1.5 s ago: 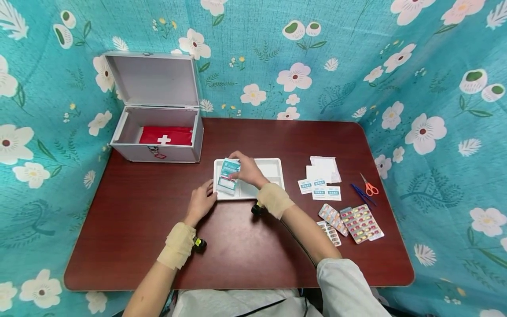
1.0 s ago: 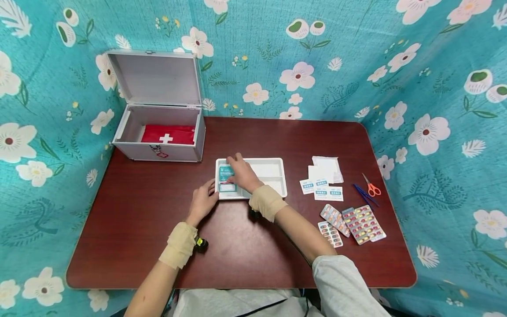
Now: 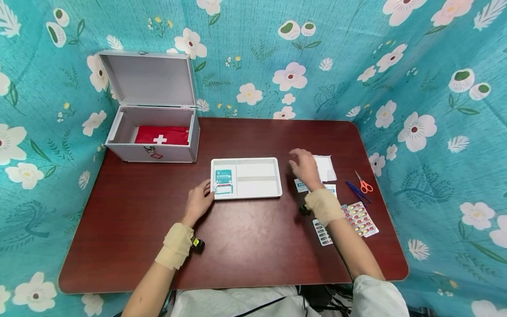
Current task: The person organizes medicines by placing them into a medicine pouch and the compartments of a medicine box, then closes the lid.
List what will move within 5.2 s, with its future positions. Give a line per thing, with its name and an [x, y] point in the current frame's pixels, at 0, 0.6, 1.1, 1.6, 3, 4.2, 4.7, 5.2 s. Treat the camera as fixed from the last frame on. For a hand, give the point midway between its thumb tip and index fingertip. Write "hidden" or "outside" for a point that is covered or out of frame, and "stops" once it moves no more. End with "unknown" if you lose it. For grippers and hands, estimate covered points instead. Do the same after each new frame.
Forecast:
flat white printed packet: [313, 171] [311, 171] [315, 166] [315, 156] [218, 177] stops
right hand: [294, 157] [321, 169] [327, 166] [323, 155] [228, 178] [248, 172] [304, 170] [305, 177]

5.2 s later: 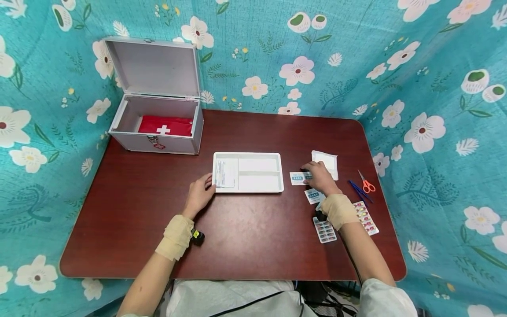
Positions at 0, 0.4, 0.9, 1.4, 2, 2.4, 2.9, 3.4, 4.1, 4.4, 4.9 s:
white and blue twin wipe packet: [303, 178] [304, 180] [307, 166] [268, 167] [232, 172] stops
white and blue twin wipe packet: [315, 195] [315, 195] [315, 195] [315, 195] [315, 195] [315, 195] [315, 195] [315, 195] [319, 193] [320, 191] [324, 183]
right hand: [308, 174] [311, 176] [313, 159] [275, 157] [237, 166] [232, 168] [234, 172] [270, 169] [327, 188] [328, 188] [335, 184]

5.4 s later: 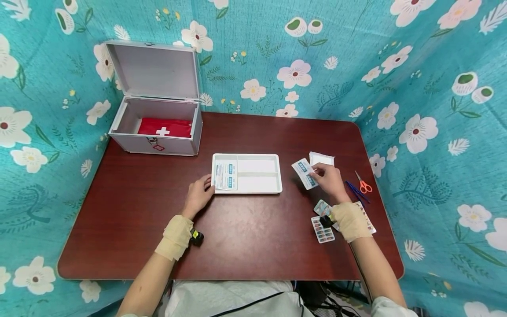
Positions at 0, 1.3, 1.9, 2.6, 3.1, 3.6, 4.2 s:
white and blue twin wipe packet: [306, 173] [230, 172] [225, 174] [227, 178] stops
white gauze packet: [322, 162] [322, 162] [322, 162] [322, 162] [320, 166] [303, 153] [237, 169]
right hand: [315, 172] [243, 171] [235, 172] [312, 152] [331, 165] [315, 149] [241, 160]

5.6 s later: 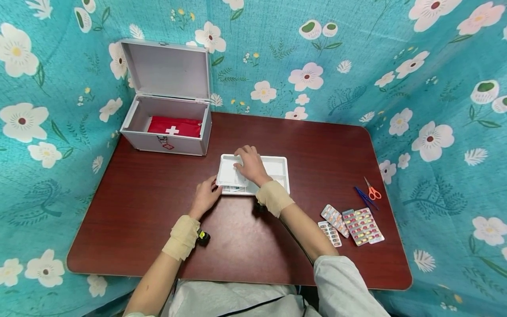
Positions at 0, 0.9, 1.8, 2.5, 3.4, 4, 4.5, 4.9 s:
red and yellow capsule blister pack: [369, 226] [369, 226] [369, 226] [369, 226] [369, 226] [371, 223] [372, 225] [381, 225]
right hand: [237, 161] [234, 186] [243, 176] [234, 176] [324, 174] [381, 222] [380, 226] [391, 226]

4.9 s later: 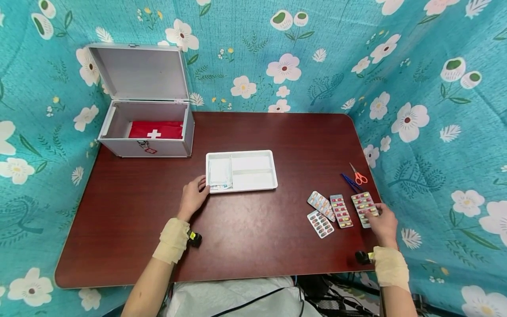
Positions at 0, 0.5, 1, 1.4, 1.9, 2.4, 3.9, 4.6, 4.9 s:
red and yellow capsule blister pack: [366, 210] [341, 190] [305, 177] [284, 173] [261, 175] [253, 179] [253, 183] stops
capsule blister pack with blue end: [341, 211] [341, 211] [341, 211] [341, 211] [341, 211] [341, 211] [342, 214] [350, 209] [340, 199]
right hand: [376, 210] [350, 189] [314, 175] [290, 170] [268, 172] [257, 173] [349, 207] [356, 202] [344, 191]

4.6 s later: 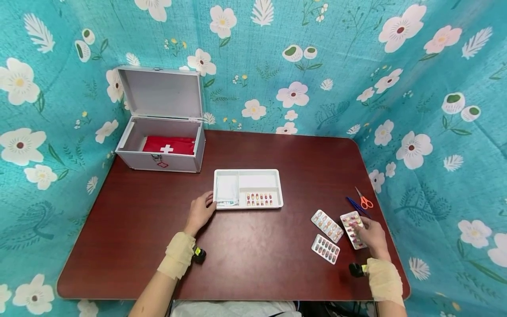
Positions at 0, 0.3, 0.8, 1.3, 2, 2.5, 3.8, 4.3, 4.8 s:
capsule blister pack with blue end: [354, 230] [344, 219] [314, 203] [280, 194] [257, 196] [259, 196] stops
pale orange pill blister pack: [327, 226] [327, 226] [327, 226] [327, 226] [327, 226] [327, 226] [329, 217] [310, 196] [286, 189]
right hand: [361, 224] [349, 211] [319, 197] [284, 188] [262, 192] [274, 188] [338, 214] [320, 193] [296, 185]

